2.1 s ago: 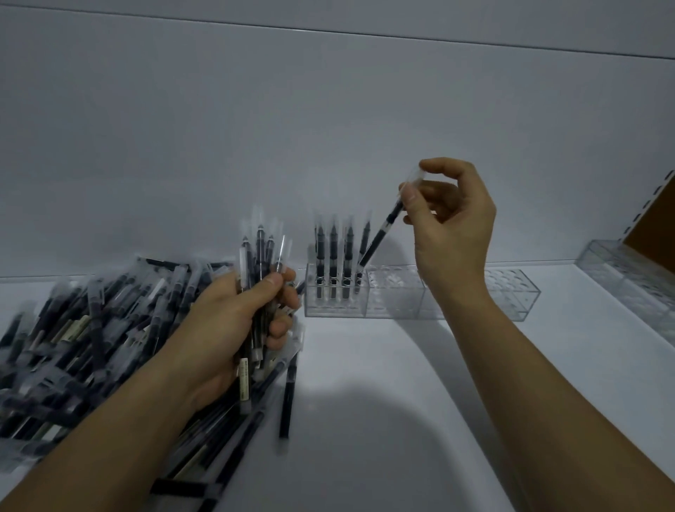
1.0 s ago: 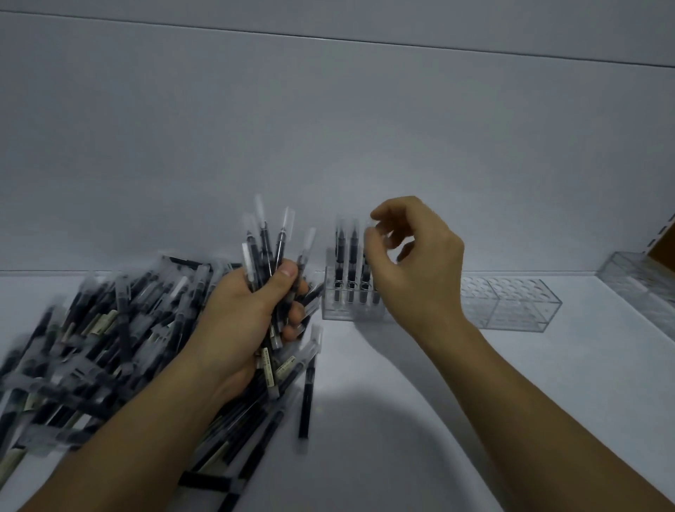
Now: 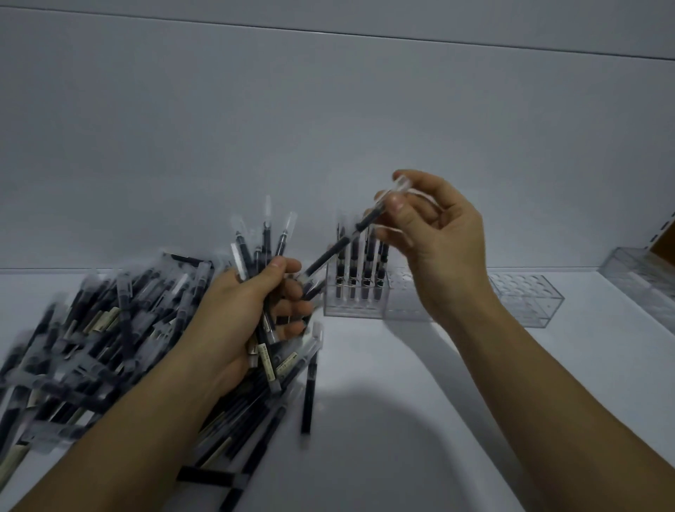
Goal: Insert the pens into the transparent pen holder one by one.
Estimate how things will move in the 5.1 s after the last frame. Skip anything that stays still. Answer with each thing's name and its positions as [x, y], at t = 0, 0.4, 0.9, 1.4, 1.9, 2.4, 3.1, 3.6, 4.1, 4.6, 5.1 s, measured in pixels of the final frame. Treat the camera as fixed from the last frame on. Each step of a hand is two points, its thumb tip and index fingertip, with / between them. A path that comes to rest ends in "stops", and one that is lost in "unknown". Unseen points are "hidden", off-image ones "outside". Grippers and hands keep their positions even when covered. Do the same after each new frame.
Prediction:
bunch of black pens: [262, 285] [260, 289] [262, 290] [265, 287] [267, 285] [271, 289] [263, 295] [256, 294] [254, 291] [262, 293] [271, 302]
black pen with clear cap: [350, 234] [375, 236] [346, 253] [342, 255] [341, 265] stops
black pen with clear cap: hidden [283, 266] [284, 266] [293, 266] [299, 265] [315, 267] [387, 228] [366, 247] [355, 264] stops
black pen with clear cap: hidden hidden hidden hidden hidden hidden hidden [298, 253] [297, 251] [314, 258] [323, 263]
left hand: [282, 259]/[302, 268] [277, 256]/[295, 284] [283, 264]/[287, 269] [286, 270]/[293, 264] [292, 270]/[298, 263] [301, 269]/[311, 269] [286, 268]/[297, 282] [287, 261]/[293, 267] [287, 259]/[291, 264] [298, 261]/[302, 272] [306, 263]/[314, 278]
right hand: [386, 200]/[396, 178] [393, 204]/[415, 189] [354, 226]/[359, 207] [348, 220]/[349, 197] [352, 229]/[354, 205] [342, 239]/[341, 202] [411, 197]/[422, 177] [373, 220]/[384, 189] [353, 238]/[358, 214] [361, 229]/[366, 190] [354, 230]/[361, 201]

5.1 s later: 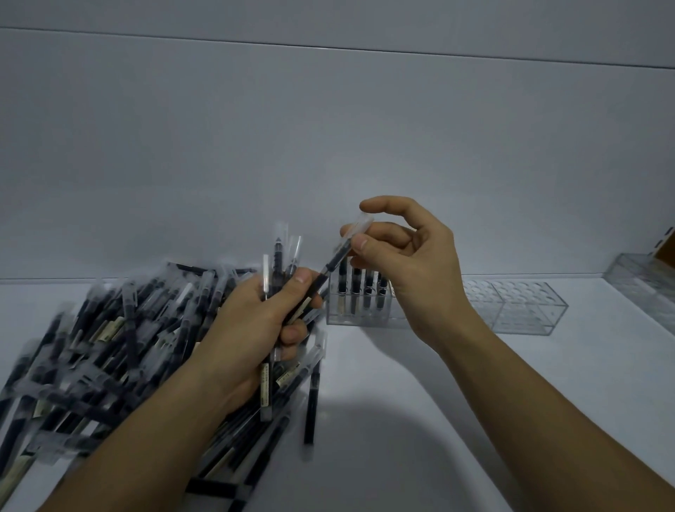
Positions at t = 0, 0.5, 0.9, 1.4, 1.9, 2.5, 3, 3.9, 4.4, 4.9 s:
bunch of black pens: [274, 311] [274, 319] [280, 306] [277, 302] [272, 296] [282, 298] hidden hidden hidden hidden
black pen with clear cap: [326, 272] [397, 239] [391, 243] [372, 271] hidden hidden [372, 275] [372, 275] hidden hidden
black pen with clear cap: hidden hidden [293, 288] [299, 281] [313, 281] [327, 283] [406, 236] [386, 272] hidden hidden
black pen with clear cap: hidden hidden hidden [280, 266] [275, 265] [284, 261] [312, 276] [321, 274] [342, 269] [367, 270]
black pen with clear cap: hidden hidden hidden [265, 329] [271, 328] [281, 327] [281, 338] [271, 331] [283, 326] [297, 328]
left hand: [309, 273]/[316, 286] [297, 301]/[323, 286] [298, 278]/[316, 278] [292, 270]/[306, 270] [307, 272]/[297, 276] [311, 278]/[299, 292] [319, 280]/[343, 281] [313, 281]/[325, 275] [326, 279]/[332, 279] [327, 295]/[347, 292]
right hand: [356, 239]/[363, 211] [422, 200]/[426, 179] [406, 212]/[411, 189] [380, 244]/[373, 221] [337, 244]/[352, 222] [345, 242]/[363, 223] [419, 200]/[425, 179] [388, 236]/[390, 228] [374, 236]/[375, 228] [405, 233]/[405, 219]

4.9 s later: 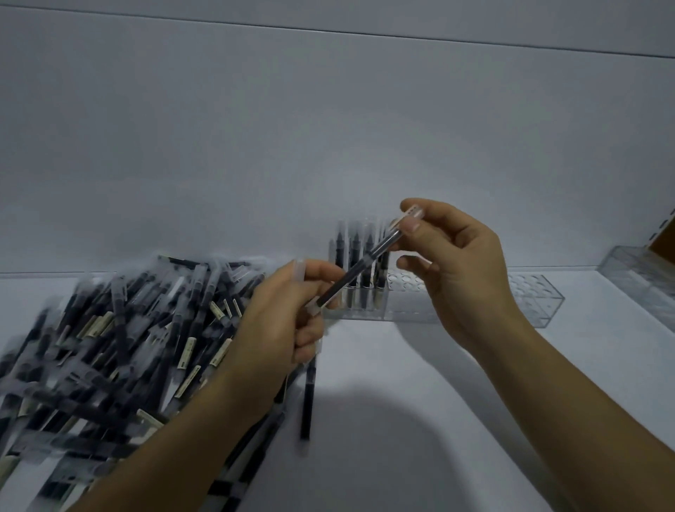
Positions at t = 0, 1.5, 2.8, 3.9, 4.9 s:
black pen with clear cap: [364, 263] [399, 233] hidden [392, 254] [392, 254]
black pen with clear cap: [292, 322] [369, 313] [368, 308] [445, 230] [424, 255]
left hand: [323, 289]/[344, 286] [363, 331]/[369, 314] [355, 319]/[375, 287] [367, 333]/[359, 282] [364, 335]/[363, 277]
right hand: [403, 225]/[403, 210] [402, 200]/[407, 182] [373, 254]/[373, 232] [459, 191]/[472, 176] [416, 227]/[421, 205]

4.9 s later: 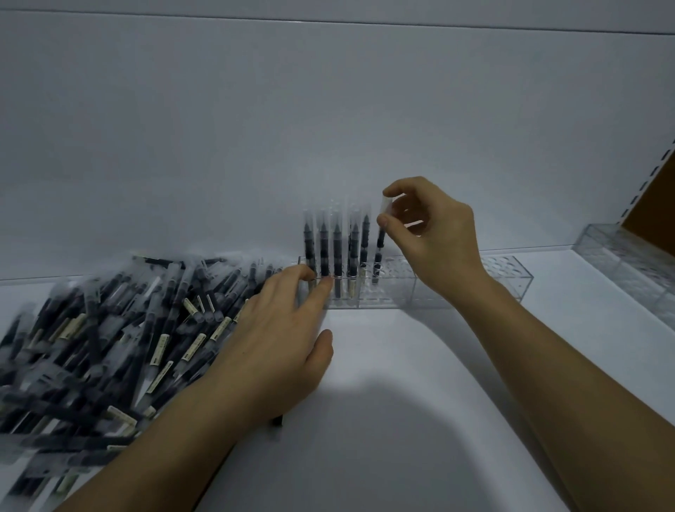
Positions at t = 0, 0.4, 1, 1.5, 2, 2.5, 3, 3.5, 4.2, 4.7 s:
black pen with clear cap: hidden hidden [154, 475] [203, 394] hidden hidden hidden hidden hidden hidden
handful of black pens: hidden hidden hidden [207, 415] [231, 390] [229, 342] [230, 306] [178, 266] [226, 246] [231, 236]
black pen with clear cap: hidden hidden hidden hidden hidden hidden hidden [91, 446] [91, 446] [130, 466]
left hand: [333, 323]/[332, 266] [306, 302]/[307, 266] [165, 470]/[190, 428] [187, 401]/[191, 389] [270, 399]/[238, 348] [232, 363]/[227, 341] [236, 323]/[223, 312] [222, 273]/[201, 289] [264, 226]/[257, 245] [263, 218]/[259, 230]
right hand: [382, 215]/[386, 192] [353, 237]/[354, 211] [286, 343]/[272, 352] [286, 366]/[257, 378] [304, 341]/[298, 344] [302, 340]/[293, 345] [303, 339]/[294, 346] [304, 339]/[296, 344] [294, 339]/[286, 345] [203, 450]/[155, 459]

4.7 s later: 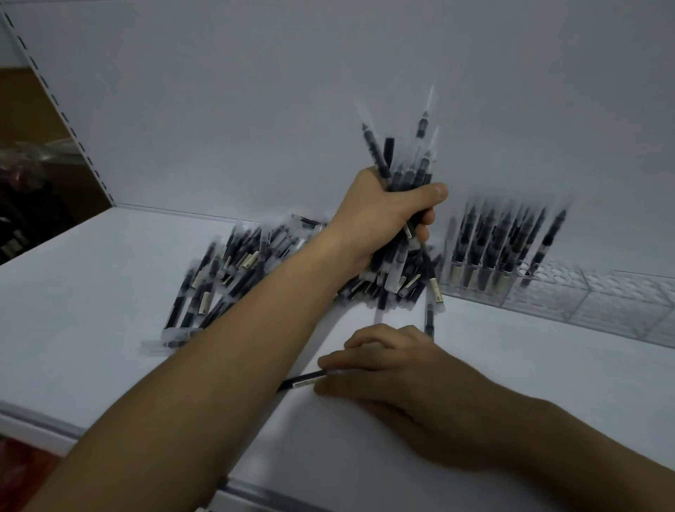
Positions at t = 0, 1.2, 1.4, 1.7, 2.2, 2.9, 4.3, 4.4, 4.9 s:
handful of black pens: [403, 206] [466, 252] [463, 252] [436, 228] [486, 265] [473, 276] [454, 279] [458, 279] [444, 276]
black pen with clear cap: [295, 381] [246, 337] [246, 337] [246, 337] [246, 337] hidden hidden hidden hidden
black pen with clear cap: hidden [498, 243] [531, 222] [594, 221] [617, 210] [605, 213] hidden hidden [574, 243]
black pen with clear cap: hidden hidden hidden hidden hidden [495, 298] [495, 284] [497, 289] [601, 177]
left hand: [438, 193]/[431, 204] [542, 305]/[498, 238] [535, 273]/[505, 237] [487, 200]/[465, 223] [547, 270]/[517, 273] [506, 275]/[513, 259] [492, 269]/[501, 252] [496, 272]/[505, 256] [481, 271]/[490, 263]
right hand: [354, 390]/[314, 383] [510, 225]/[514, 221] [573, 192]/[570, 186] [644, 181]/[627, 150] [650, 174]/[636, 143] [642, 189]/[649, 153] [528, 228]/[522, 213] [520, 239]/[511, 230] [648, 185]/[666, 195]

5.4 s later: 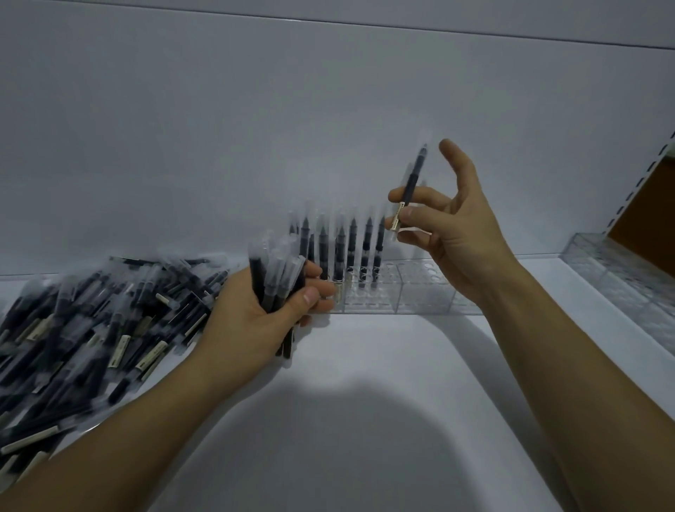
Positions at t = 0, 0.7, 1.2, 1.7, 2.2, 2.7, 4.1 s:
black pen with clear cap: [412, 183] [416, 216] [419, 213] [401, 227] [394, 246] hidden [387, 253]
black pen with clear cap: hidden hidden hidden hidden [323, 273] [329, 268] [358, 232]
left hand: [308, 292]/[315, 277] [312, 293]/[321, 277] [310, 286]/[315, 274] [315, 289]/[319, 279] [309, 291]/[315, 277] [315, 289]/[323, 277] [305, 276]/[301, 268]
right hand: [399, 214]/[438, 143] [426, 186]/[439, 154] [433, 194]/[444, 160] [403, 211]/[410, 177] [393, 221]/[399, 190] [344, 243]/[347, 204] [359, 210]/[370, 177]

